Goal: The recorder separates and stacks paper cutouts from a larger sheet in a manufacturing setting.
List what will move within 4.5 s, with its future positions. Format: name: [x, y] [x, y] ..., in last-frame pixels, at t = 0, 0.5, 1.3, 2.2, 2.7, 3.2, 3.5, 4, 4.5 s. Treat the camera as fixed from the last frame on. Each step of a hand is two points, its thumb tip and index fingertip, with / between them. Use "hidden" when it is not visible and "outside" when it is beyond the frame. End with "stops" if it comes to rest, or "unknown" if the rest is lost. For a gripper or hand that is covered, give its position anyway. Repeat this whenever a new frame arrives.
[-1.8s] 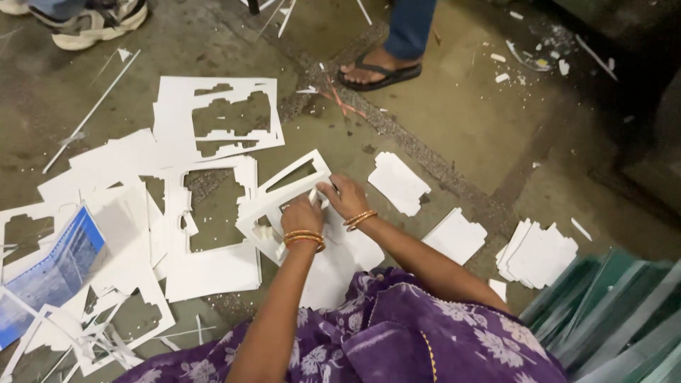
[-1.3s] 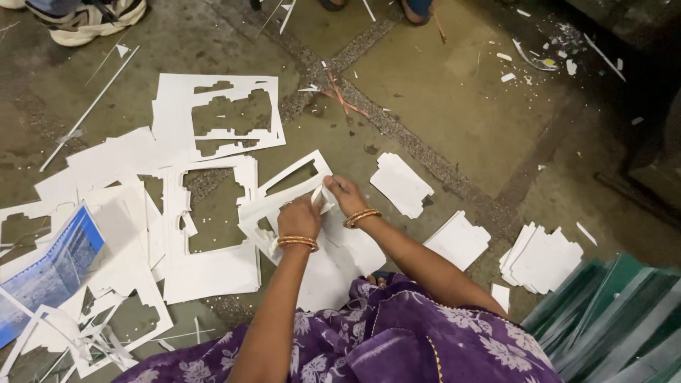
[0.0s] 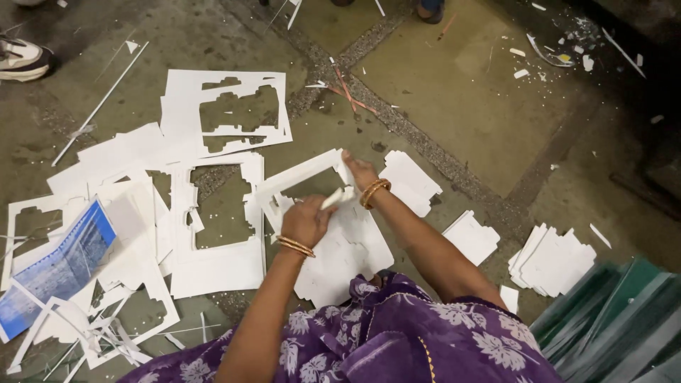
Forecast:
stack of white die-cut sheets: [330, 232] [332, 229] [334, 223] [323, 217] stops
bunch of white paper cutouts: [336, 204] [268, 198] [245, 237] [304, 230] [327, 217] [327, 217] [341, 212] [465, 204] [493, 227]
left hand: [334, 207]/[325, 201] [255, 188]/[255, 185] [234, 229]/[236, 229] [319, 223]/[320, 220] [336, 232]/[316, 216] [338, 234]/[307, 215] [319, 230]/[303, 218] [341, 266]/[343, 252] [330, 313]/[333, 307]
right hand: [345, 154]/[341, 163] [351, 217]/[350, 211] [348, 278]/[340, 265] [326, 210]/[321, 175] [357, 225]/[351, 201] [343, 235]/[342, 201] [343, 221]/[340, 204] [453, 218]/[456, 209] [481, 240]/[482, 238]

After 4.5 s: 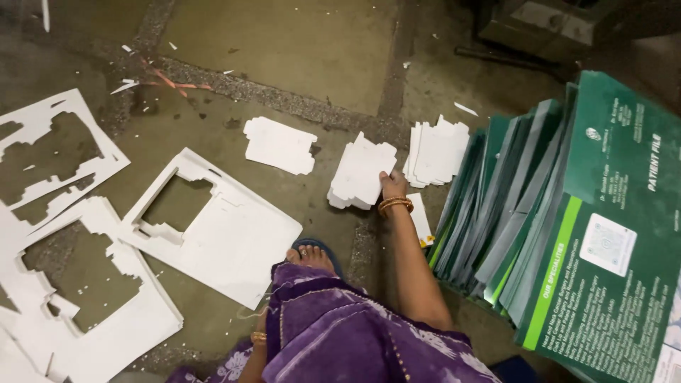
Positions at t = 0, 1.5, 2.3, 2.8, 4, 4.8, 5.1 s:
stack of white die-cut sheets: [215, 223] [215, 223] [215, 223] [215, 223] [217, 236] [222, 243] [167, 213]
thin bunch of white paper cutouts: [280, 146] [269, 149] [272, 164] [327, 161] [360, 181] stops
left hand: [282, 306]/[282, 299] [224, 250]/[220, 242] [261, 187]/[257, 202] [269, 212]/[256, 205] [235, 225]/[207, 217] [230, 220]/[218, 209] [228, 203]/[206, 180]
right hand: [381, 173]/[382, 170] [296, 148]/[301, 132] [324, 153]/[336, 127] [355, 149]/[360, 133] [301, 208]/[298, 190] [252, 206]/[246, 183] [237, 194]/[231, 166]

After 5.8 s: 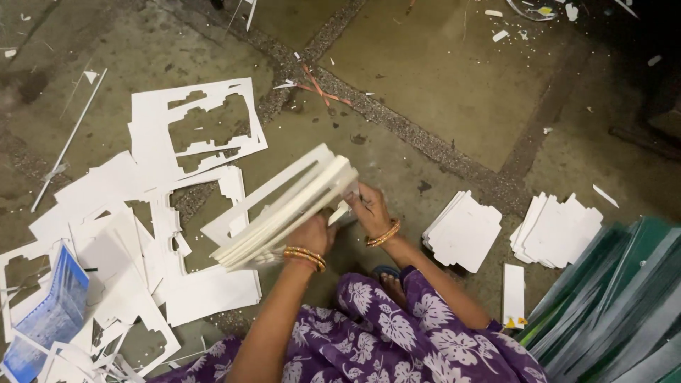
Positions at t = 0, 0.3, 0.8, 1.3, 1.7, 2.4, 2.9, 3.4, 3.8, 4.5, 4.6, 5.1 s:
stack of white die-cut sheets: [289, 213] [294, 212] [310, 229] [318, 238] [308, 237] [291, 232] [281, 235] [293, 216] [306, 214] [311, 202] [315, 203] [307, 218]
thick bunch of white paper cutouts: hidden hidden [360, 239] [353, 237] [358, 244] [355, 243] [343, 250] [334, 236] [331, 239] [339, 214] [335, 212] [326, 230]
left hand: [336, 223]/[331, 205] [349, 234]/[339, 224] [357, 248]/[344, 238] [354, 239]/[336, 242] [356, 243]/[340, 241] [351, 243]/[338, 237] [324, 237]/[313, 235] [324, 246]/[322, 233] [322, 250]/[321, 238] [295, 242]/[252, 242] [294, 240]/[264, 238] [290, 232]/[288, 230]
right hand: [346, 193]/[342, 192] [343, 189]/[341, 193] [335, 205]/[337, 221] [350, 190]/[347, 199] [339, 195]/[337, 196] [353, 200]/[346, 205] [350, 208]/[357, 216] [345, 196]/[353, 193] [342, 198]/[349, 176] [362, 210]/[367, 199] [361, 210]/[363, 202] [344, 226]/[353, 197]

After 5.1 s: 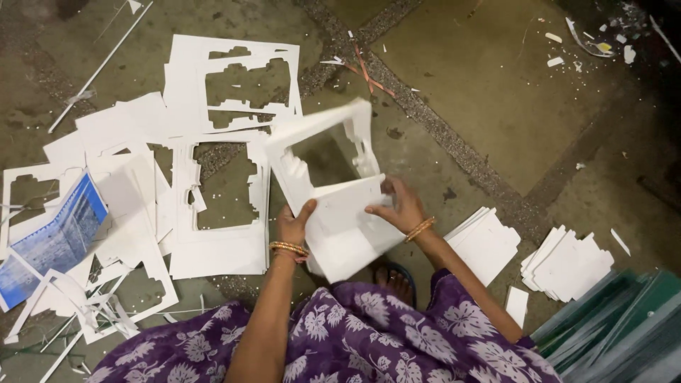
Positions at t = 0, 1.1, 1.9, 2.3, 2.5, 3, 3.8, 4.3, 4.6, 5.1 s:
stack of white die-cut sheets: [332, 191] [330, 167] [334, 162] [346, 163] [350, 175] [366, 193] [356, 197] [303, 186] [293, 156] [154, 167]
thick bunch of white paper cutouts: [347, 207] [345, 203] [344, 200] [347, 200] [348, 204] [352, 212] [368, 217] [376, 209] [428, 203] [409, 215]
left hand: [312, 202]/[308, 200] [333, 174]/[335, 173] [309, 169]/[313, 171] [318, 177]/[315, 184] [316, 174]/[314, 190] [334, 173]/[325, 198] [338, 186]/[352, 192] [289, 168]/[302, 175] [268, 164]/[284, 176] [132, 198]/[157, 199]
right hand: [368, 207]/[381, 180] [337, 198]/[356, 190] [344, 196]/[361, 194] [348, 198]/[368, 199] [347, 203]/[366, 201] [358, 208]/[366, 203] [364, 207]/[377, 198] [393, 195]/[392, 191] [448, 187]/[435, 173] [438, 202]/[424, 187]

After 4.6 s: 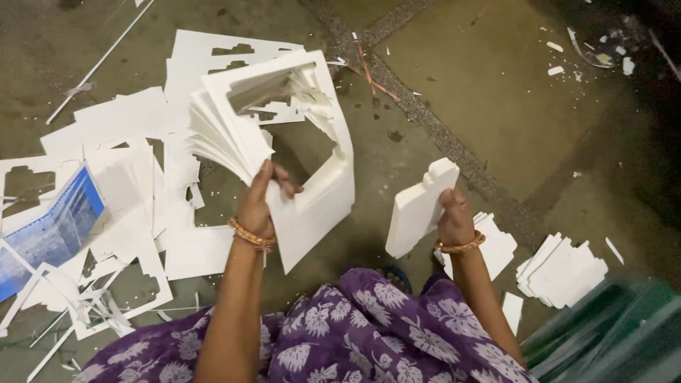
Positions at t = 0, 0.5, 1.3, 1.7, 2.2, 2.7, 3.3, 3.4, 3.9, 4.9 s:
stack of white die-cut sheets: [289, 157] [149, 166] [186, 220] stops
thick bunch of white paper cutouts: [421, 207] [403, 218] [380, 212] [356, 204] [344, 208] [346, 205] [344, 205] [350, 201] [359, 193] [341, 214]
left hand: [264, 166]/[280, 178] [125, 196]/[150, 198] [165, 221]/[135, 254] [352, 210]/[341, 194] [340, 218]/[311, 198] [341, 218]/[314, 195] [323, 221]/[315, 210] [323, 219]/[320, 212] [334, 218]/[332, 208] [325, 244]/[307, 219]
right hand: [442, 191]/[429, 178] [431, 206]/[418, 191] [403, 200]/[397, 191] [375, 200]/[371, 189] [352, 213]/[359, 185] [354, 211]/[362, 185] [361, 205]/[361, 193] [369, 200]/[368, 192] [381, 197]/[380, 190] [371, 221]/[373, 205]

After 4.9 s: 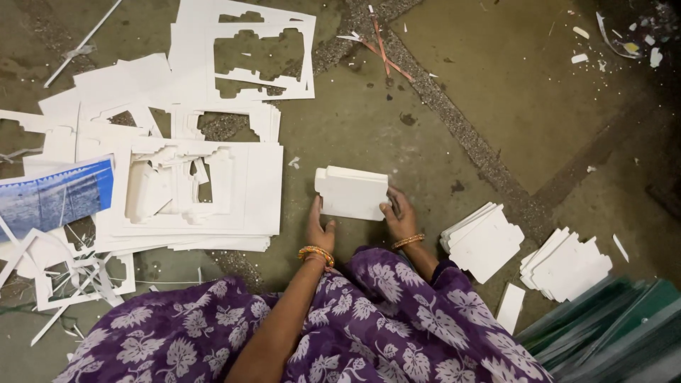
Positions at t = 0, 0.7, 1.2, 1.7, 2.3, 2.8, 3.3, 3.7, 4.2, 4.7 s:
thick bunch of white paper cutouts: [352, 194] [347, 201] [339, 197] [389, 177] [410, 178] [393, 180] [371, 189] [371, 192] [379, 191] [538, 212]
left hand: [333, 223]/[317, 196] [324, 219]/[314, 200] [327, 220]/[308, 200] [360, 193]/[353, 165] [391, 203]/[384, 170] [362, 194]/[369, 177] [350, 195]/[343, 174] [366, 203]/[350, 176] [353, 185]/[347, 166] [305, 189]/[301, 179]
right hand: [382, 203]/[386, 187] [380, 207]/[384, 193] [372, 210]/[382, 189] [399, 197]/[398, 186] [404, 198]/[400, 185] [410, 192]/[417, 173] [387, 195]/[388, 183] [387, 203]/[397, 177] [408, 192]/[408, 181] [558, 234]/[557, 225]

